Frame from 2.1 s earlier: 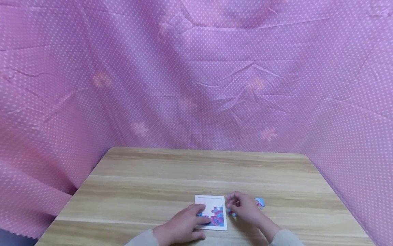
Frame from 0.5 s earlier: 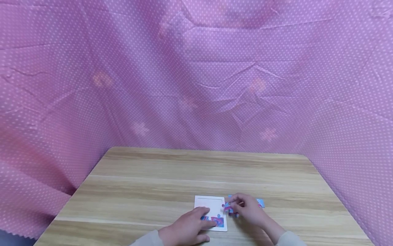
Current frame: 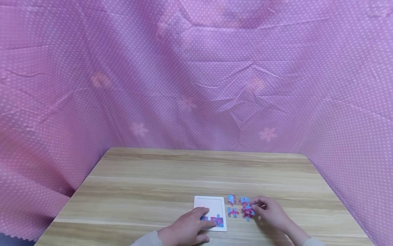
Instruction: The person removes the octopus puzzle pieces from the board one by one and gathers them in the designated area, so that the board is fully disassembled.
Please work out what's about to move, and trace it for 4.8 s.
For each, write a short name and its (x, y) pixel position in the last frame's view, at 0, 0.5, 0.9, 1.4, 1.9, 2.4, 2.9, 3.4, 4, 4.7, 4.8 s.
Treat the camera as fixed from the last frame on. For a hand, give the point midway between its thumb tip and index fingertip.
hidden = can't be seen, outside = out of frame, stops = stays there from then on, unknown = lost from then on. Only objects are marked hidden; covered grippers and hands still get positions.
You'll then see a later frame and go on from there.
pink and blue puzzle edge piece: (249, 209) (260, 215) stops
left hand: (211, 230) (211, 230) (211, 230) (211, 230) (204, 222) (196, 216) (194, 217) stops
right hand: (247, 206) (258, 211) (260, 211) (251, 209) (228, 206) (211, 209) (202, 216) (197, 218) (196, 214) (199, 212) (199, 211)

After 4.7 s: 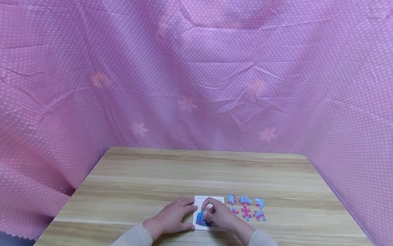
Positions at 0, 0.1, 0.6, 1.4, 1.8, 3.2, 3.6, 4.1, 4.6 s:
blue and purple puzzle corner piece: (201, 219) (202, 218) (220, 221) (232, 231) (233, 231) hidden hidden (232, 229) (232, 229)
blue and magenta puzzle edge piece: (209, 223) (209, 223) (209, 223) (209, 223) (209, 223) (208, 224) (208, 224) (215, 223) (240, 227)
right hand: (201, 214) (202, 213) (218, 213) (232, 225) (232, 221) (206, 221) (206, 222) (213, 218) (235, 222)

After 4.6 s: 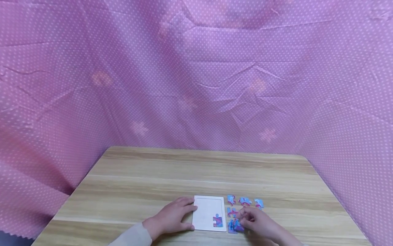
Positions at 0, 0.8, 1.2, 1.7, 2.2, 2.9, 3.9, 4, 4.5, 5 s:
blue and magenta puzzle edge piece: (239, 225) (246, 226) (246, 226) (246, 231) stops
pink swirl puzzle corner piece: (218, 221) (218, 221) (218, 221) (218, 221) (218, 221) (217, 221) (235, 217) (239, 217) (258, 228) (262, 231)
right hand: (235, 221) (244, 222) (243, 218) (228, 213) (214, 213) (213, 217) (232, 211) (236, 212) (253, 221) (258, 225)

